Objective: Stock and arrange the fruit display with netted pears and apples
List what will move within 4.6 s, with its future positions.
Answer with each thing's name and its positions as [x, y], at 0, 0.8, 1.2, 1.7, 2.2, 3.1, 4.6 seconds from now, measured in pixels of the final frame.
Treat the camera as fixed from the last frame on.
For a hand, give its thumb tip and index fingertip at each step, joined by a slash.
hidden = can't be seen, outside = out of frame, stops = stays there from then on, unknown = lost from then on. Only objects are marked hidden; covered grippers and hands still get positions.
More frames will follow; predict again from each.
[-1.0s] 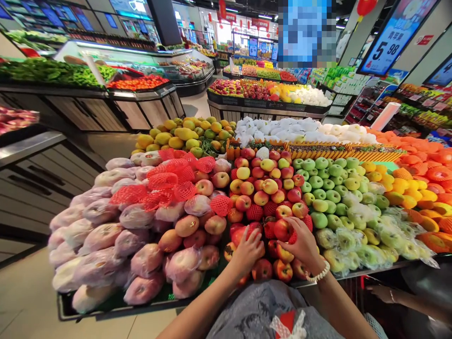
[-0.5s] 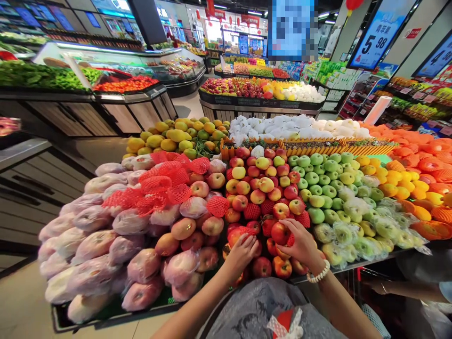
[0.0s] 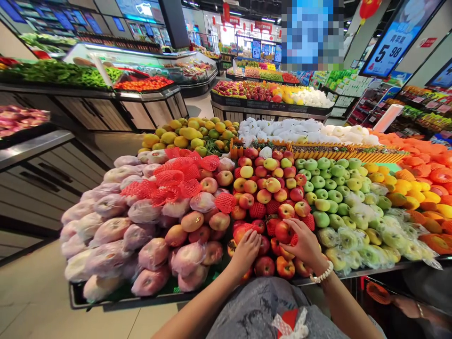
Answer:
red-yellow apple: hidden [221, 227] [228, 232] [266, 241] [277, 244] [288, 248] [288, 248]
red foam net: hidden [221, 227] [228, 231] [265, 239] [246, 218] [254, 226] [226, 202]
red foam net: hidden hidden hidden [282, 267] [291, 276] [299, 237] hidden
left hand: [256, 248]/[263, 238] [230, 229]/[223, 218] [240, 235]/[229, 221] [252, 235]/[254, 235] [236, 223]/[235, 220] [242, 233]/[247, 235] [227, 202]/[231, 192]
right hand: [281, 242]/[281, 221] [247, 249]/[243, 230] [243, 254]/[245, 223] [276, 234]/[260, 239] [282, 256]/[271, 234] [309, 222]/[305, 215] unknown

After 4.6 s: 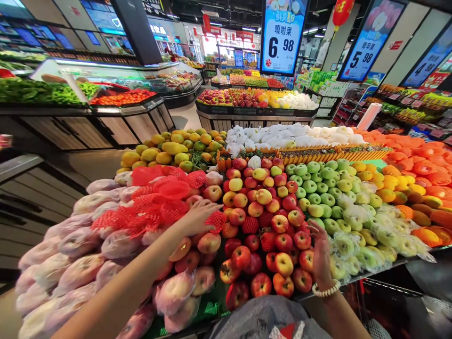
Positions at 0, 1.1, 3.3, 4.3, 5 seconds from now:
red-yellow apple: [284, 264] [264, 257] [266, 267] stops
red apple: hidden hidden hidden [309, 222] [323, 217]
left hand: [216, 221]/[220, 209] [227, 215]/[228, 202] [236, 296]/[237, 275] [288, 233]/[292, 216] [281, 206]/[281, 199]

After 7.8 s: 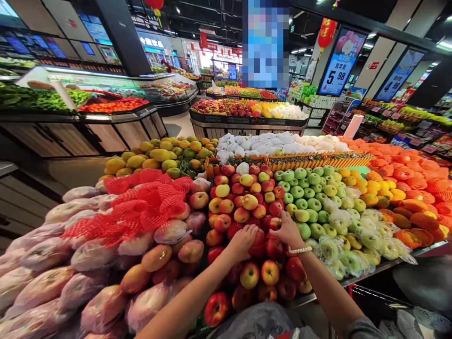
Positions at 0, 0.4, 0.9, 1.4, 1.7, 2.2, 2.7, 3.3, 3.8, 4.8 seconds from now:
large red apple: [256, 239] [237, 227] [222, 227] [221, 230] [222, 238] [216, 242] [210, 245] [218, 241] [255, 238] [261, 247]
red foam net: hidden [238, 244] [232, 243] [237, 237] [236, 243] [230, 244] [227, 246] [227, 250] [245, 253] [155, 186]
small red apple: hidden hidden hidden [263, 248] [262, 249] [266, 243] [250, 239] [255, 245] hidden hidden
left hand: [247, 253]/[258, 231] [227, 240]/[236, 219] [225, 238]/[214, 223] [223, 241]/[213, 228] [222, 248]/[214, 239] [217, 249]/[212, 246] [215, 251]/[205, 250] [218, 250]/[215, 241] [233, 254]/[247, 238] [170, 183]/[161, 177]
right hand: [270, 230]/[275, 218] [250, 248]/[246, 230] [258, 258]/[262, 246] [268, 247]/[261, 244] [262, 257]/[262, 243] [262, 250]/[267, 239] [249, 249]/[248, 229] [257, 255]/[254, 238] [251, 254]/[255, 227] [256, 262]/[256, 235]

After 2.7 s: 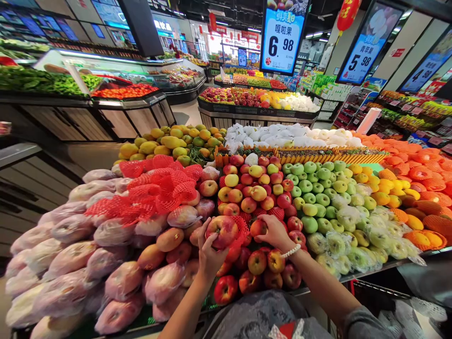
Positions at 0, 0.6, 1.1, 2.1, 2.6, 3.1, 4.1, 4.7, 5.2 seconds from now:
large red apple: [222, 232] [228, 229] [265, 228] [270, 237] [274, 241] [271, 241] [271, 241] [271, 242] [274, 222]
red foam net: [238, 234] [237, 238] [255, 242] [169, 172] hidden hidden hidden hidden hidden
pale red apple: hidden hidden hidden hidden hidden hidden hidden [275, 215] [287, 210]
red foam net: hidden hidden hidden hidden hidden hidden hidden [275, 215] [287, 209]
left hand: [225, 238]/[217, 236] [228, 237]/[226, 228] [243, 242]/[258, 228] [183, 169]/[175, 164] [277, 252]/[280, 231] [272, 254]/[275, 232] [271, 254]/[276, 232] [272, 254]/[275, 232] [274, 235]/[279, 218]
right hand: [257, 239]/[257, 220] [264, 245]/[262, 228] [261, 243]/[265, 217] [265, 251]/[265, 226] [281, 221]/[280, 222] unknown

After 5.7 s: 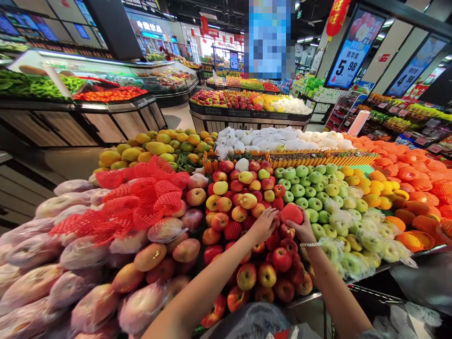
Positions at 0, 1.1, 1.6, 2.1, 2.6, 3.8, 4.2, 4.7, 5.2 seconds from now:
pale red apple: hidden [290, 219] [295, 227] [273, 224] [243, 229] [235, 233] stops
red-yellow apple: [232, 231] [232, 231] [233, 231] [233, 232] [222, 229] [186, 219] [233, 241] [252, 254] [293, 237]
red foam net: [232, 231] [232, 231] [233, 231] [233, 232] [222, 229] [187, 219] [234, 241] [225, 272] [127, 159]
left hand: [276, 223]/[280, 212] [138, 177]/[128, 173] [228, 231]/[237, 224] [233, 230]/[241, 224] [216, 237]/[227, 219] [194, 224]/[197, 208] [242, 250]/[228, 231] [216, 255]/[231, 247] [135, 151]/[115, 153]

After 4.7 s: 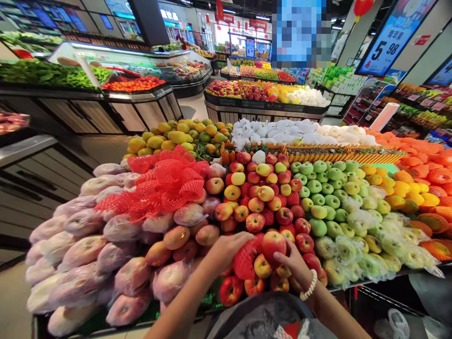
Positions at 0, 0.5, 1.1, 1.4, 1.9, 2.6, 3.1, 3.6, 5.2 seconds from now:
red-yellow apple: [273, 245] [313, 232] [276, 239] [275, 238] [281, 245] [279, 240] stops
red foam net: [246, 259] [158, 145] hidden hidden hidden hidden hidden hidden hidden
red apple: hidden hidden hidden hidden [269, 217] [270, 216] [279, 218] [292, 229] [286, 217]
red foam net: hidden hidden hidden hidden [269, 217] [270, 216] [279, 219] [299, 233] hidden
left hand: [237, 242]/[251, 236] [165, 138]/[147, 139] [283, 256]/[284, 225] [272, 251]/[282, 230] [281, 260]/[290, 231] [271, 214]/[273, 212] [273, 225]/[278, 212] [295, 245]/[291, 218] [279, 223]/[283, 215]
right hand: [273, 251]/[273, 233] [306, 236]/[317, 224] [282, 254]/[280, 227] [292, 253]/[280, 230] [302, 264]/[286, 239] [296, 265]/[293, 240] [298, 242]/[297, 224] [302, 233]/[294, 220] unknown

